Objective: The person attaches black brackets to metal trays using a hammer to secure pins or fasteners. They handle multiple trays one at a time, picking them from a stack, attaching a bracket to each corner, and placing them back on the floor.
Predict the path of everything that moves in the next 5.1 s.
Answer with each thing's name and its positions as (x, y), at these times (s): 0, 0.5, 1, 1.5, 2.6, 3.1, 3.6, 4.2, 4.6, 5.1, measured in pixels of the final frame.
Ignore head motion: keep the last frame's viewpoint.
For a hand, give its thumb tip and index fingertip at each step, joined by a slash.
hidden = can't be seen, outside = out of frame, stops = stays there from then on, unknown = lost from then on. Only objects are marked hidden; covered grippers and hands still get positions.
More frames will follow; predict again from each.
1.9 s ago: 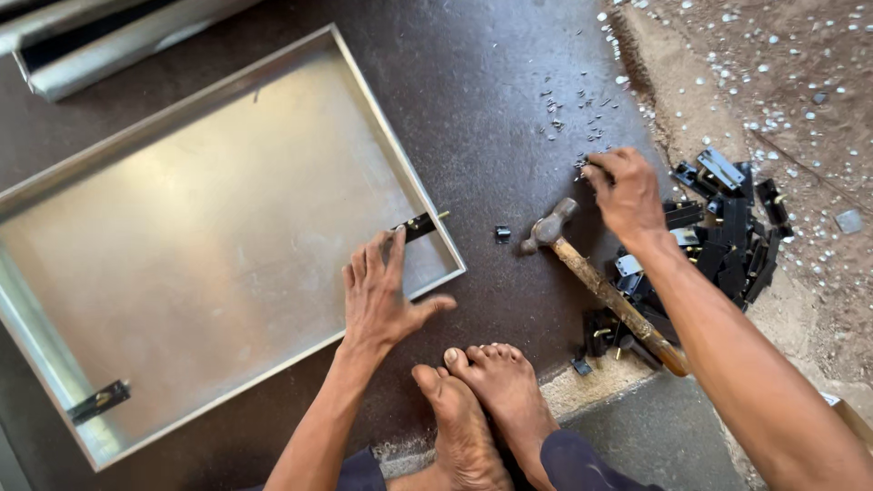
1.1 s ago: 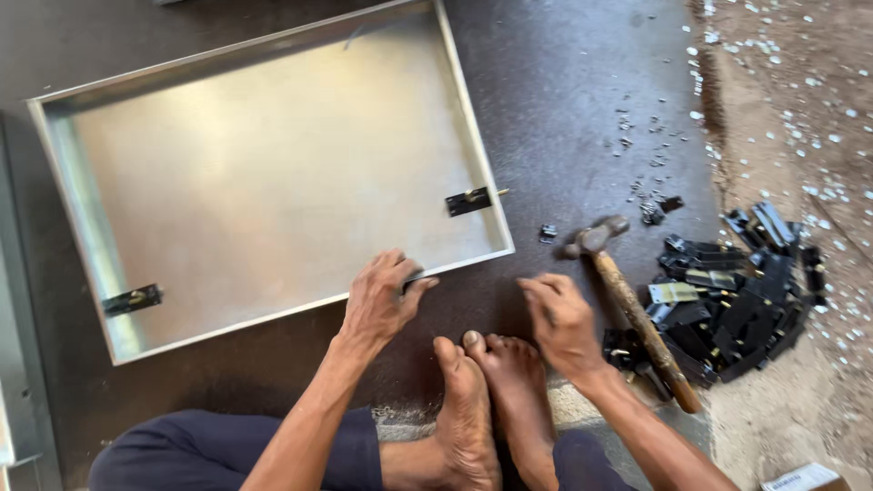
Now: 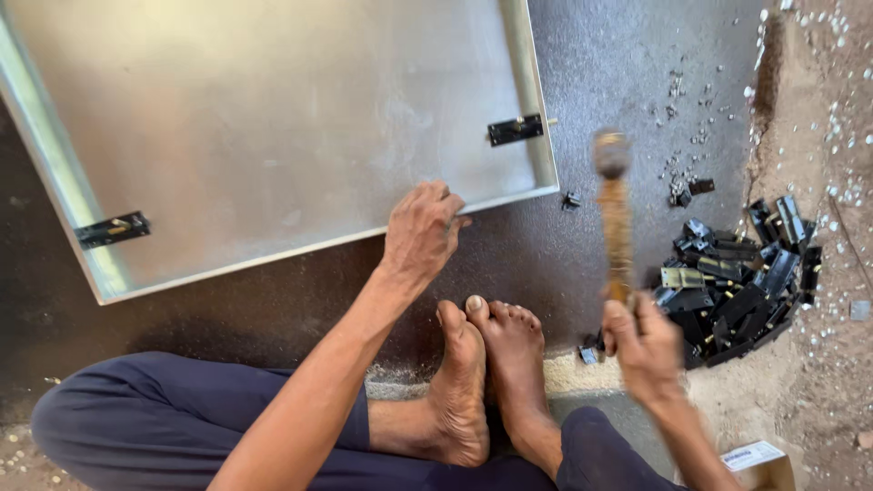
metal tray with two black latches: (280, 109) (285, 118) (297, 117) (283, 104) (283, 104) (271, 72) (151, 216) outside outside outside
wooden-handled ball-peen hammer: (618, 239) (569, 237) (554, 240) (556, 233) (619, 216) (579, 250) stops
left hand: (467, 222)/(457, 213) (469, 222)/(460, 215) (476, 225)/(464, 219) (496, 133)/(478, 117) (525, 123)/(491, 105) (394, 216)/(401, 237) (235, 343)/(229, 331) outside outside (6, 269)/(15, 262)
right hand: (616, 308)/(606, 314) (574, 279)/(565, 311) (570, 288)/(568, 318) (575, 277)/(570, 305) (621, 272)/(622, 290) (458, 220)/(466, 193) (440, 258)/(436, 243) outside outside outside

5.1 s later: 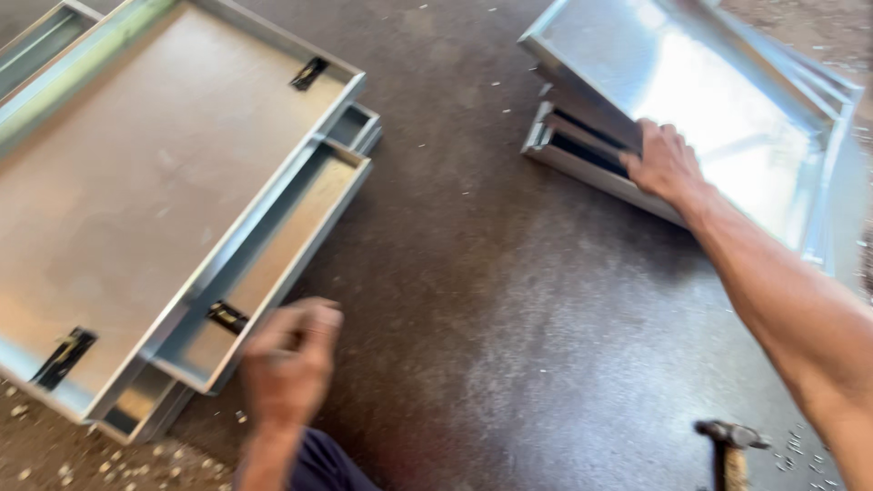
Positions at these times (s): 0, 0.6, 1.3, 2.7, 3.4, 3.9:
shiny metal tray with white stains: (696, 109) (670, 313) (613, 381) (559, 365) (525, 362) (525, 362)
black latch bracket with brass pin: hidden hidden hidden (559, 431) (597, 376) (638, 347)
left hand: (327, 315)/(324, 310) (518, 386)/(519, 387) outside/(561, 481) (539, 448)/(546, 420) (587, 383)/(591, 360) (626, 347)/(637, 338)
right hand: (618, 145)/(635, 122) (565, 405)/(544, 383) outside outside/(672, 480) (759, 454)/(765, 447) (754, 445)/(758, 450)

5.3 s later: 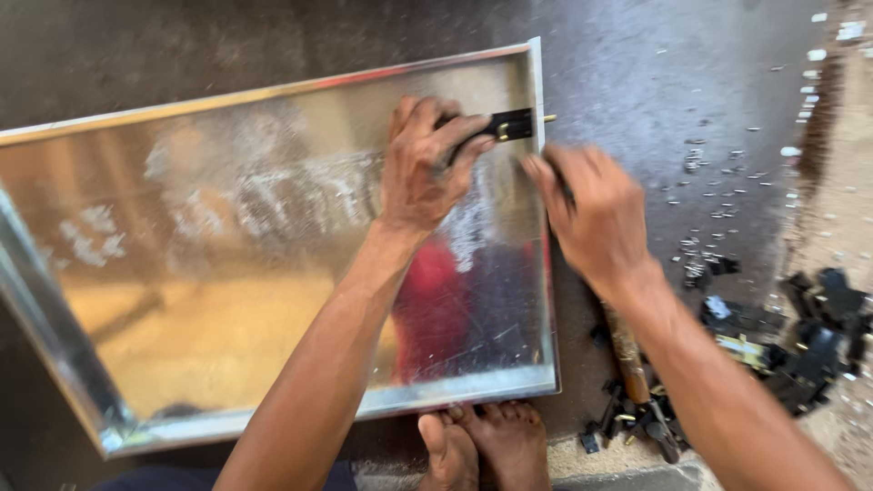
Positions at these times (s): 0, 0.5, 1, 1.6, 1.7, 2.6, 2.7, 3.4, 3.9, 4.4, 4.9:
wooden-handled ball-peen hammer: (621, 334) (641, 289) (570, 212) (613, 218) (569, 219) (766, 256) (767, 251) (658, 250) (669, 216) (736, 285) (740, 286)
black latch bracket with brass pin: (502, 127) (508, 152) (499, 154) (505, 165) (502, 168) (534, 164) stops
thin steel punch: hidden hidden hidden hidden hidden hidden hidden (517, 93) (529, 127) (576, 143) (593, 242)
left hand: (488, 146)/(481, 122) (493, 155)/(483, 138) (496, 159)/(486, 148) (496, 163)/(484, 157) (496, 163)/(483, 155) (651, 436)/(655, 424) (631, 416)/(646, 407) (522, 112)/(533, 92) (522, 128)/(540, 107) (561, 175)/(566, 158) (656, 466)/(658, 455)
right hand: (532, 162)/(548, 148) (641, 338)/(648, 320) (593, 281)/(590, 299) (607, 292)/(598, 313) (591, 279)/(587, 307) (758, 329)/(723, 354) (760, 324)/(729, 346) (680, 326)/(658, 355) (688, 315)/(669, 337) (749, 376)/(724, 407) (748, 362)/(721, 393)

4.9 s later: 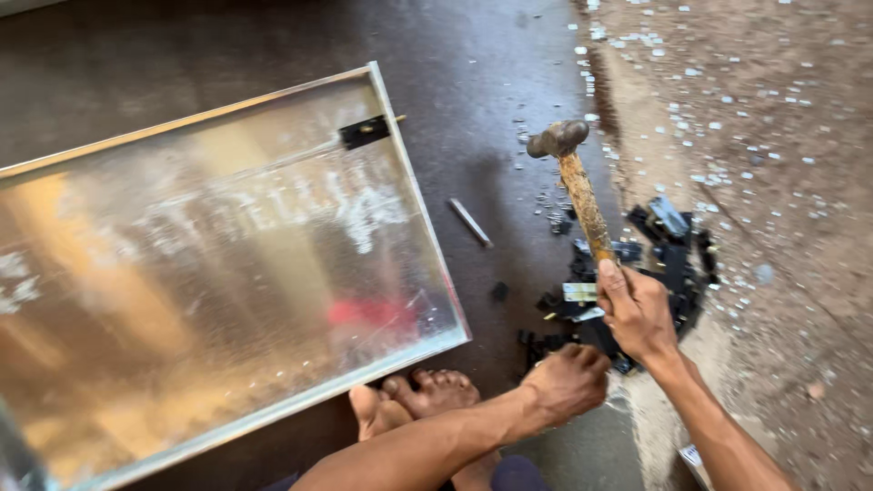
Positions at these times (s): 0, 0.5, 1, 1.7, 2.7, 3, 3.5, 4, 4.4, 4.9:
shiny metal tray with white stains: (211, 280) (211, 280) (211, 280) (211, 280) (211, 280) (211, 280) (211, 280) (179, 326) (94, 258) (195, 278)
wooden-handled ball-peen hammer: (587, 211) (514, 220) (499, 219) (464, 101) (512, 238) (558, 282) (554, 328) (554, 328) (554, 328) (552, 298)
black latch bracket with brass pin: (364, 132) (364, 132) (364, 132) (364, 132) (364, 132) (364, 132) (364, 132) (331, 156) (300, 104) (350, 116)
short thick steel cylinder: (579, 372) (578, 361) (490, 297) (348, 84) (381, 114) (485, 238) stops
left hand: (589, 387)/(588, 377) (568, 370)/(573, 344) (509, 308)/(499, 287) (357, 99)/(361, 70) (382, 133)/(400, 126) (378, 139)/(359, 114) (332, 338)/(322, 319) (330, 410)/(307, 414) (15, 318)/(12, 354) (341, 372)/(324, 378)
right hand: (609, 265)/(607, 300) (548, 248)/(561, 281) (555, 248)/(568, 283) (570, 205)/(559, 238) (557, 277)/(571, 288) (599, 313)/(604, 299) (553, 197)/(560, 192) (494, 221)/(505, 195) (343, 160)/(347, 129) (542, 296)/(566, 260)

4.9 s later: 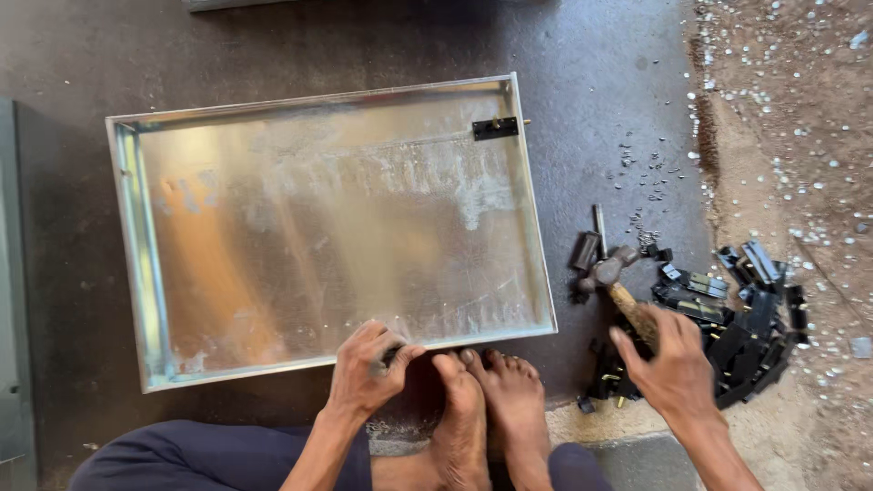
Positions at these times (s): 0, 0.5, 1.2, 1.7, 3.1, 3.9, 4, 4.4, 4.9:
wooden-handled ball-peen hammer: (638, 321) (660, 340) (530, 210) (550, 196) (569, 246) (680, 251) (657, 237) (652, 185) (566, 188)
thin steel punch: (600, 229) (600, 229) (600, 229) (600, 229) (600, 229) (504, 101) (494, 125) (497, 130) (491, 135)
left hand: (419, 346)/(403, 348) (424, 343)/(415, 335) (498, 156)/(476, 82) (499, 150)/(463, 114) (486, 162)/(476, 91) (505, 125)/(515, 115) (491, 135)/(498, 129) (478, 142)/(501, 131) (486, 142)/(499, 132)
right hand: (618, 336)/(648, 309) (673, 372)/(696, 368) (567, 283)/(563, 312) (577, 273)/(574, 308) (589, 320)/(581, 353) (669, 330)/(639, 350) (652, 319)/(624, 342) (614, 273)/(600, 294) (584, 264)/(578, 299)

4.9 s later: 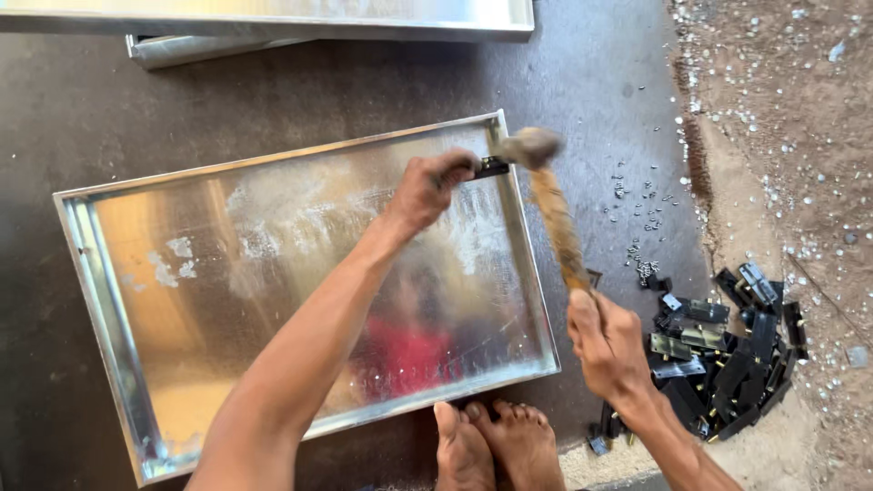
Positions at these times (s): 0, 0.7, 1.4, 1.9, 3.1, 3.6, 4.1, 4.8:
shiny metal tray with white stains: (314, 293) (314, 293) (314, 293) (314, 293) (314, 293) (314, 293) (295, 333) (48, 368)
wooden-handled ball-peen hammer: (562, 232) (584, 212) (756, 204) (616, 290) (567, 211) (572, 245) (579, 275) (559, 434)
black latch bracket with brass pin: (488, 166) (488, 166) (488, 166) (488, 166) (488, 166) (488, 166) (445, 219) hidden
thin steel punch: (473, 165) (448, 86) (440, 86) (537, 207) (576, 285) (576, 285) hidden hidden
left hand: (468, 169)/(480, 159) (470, 165)/(434, 104) (468, 165)/(428, 109) (542, 211)/(504, 189) (406, 142)/(392, 131) (434, 156)/(412, 165) (401, 406)/(395, 400) (55, 421)/(53, 349)
right hand: (581, 295)/(577, 328) (563, 284)/(556, 306) (645, 258)/(620, 274) (639, 348)/(647, 364) (455, 422)/(449, 400) (589, 287)/(575, 261) (613, 330)/(618, 316) (343, 364)/(345, 354)

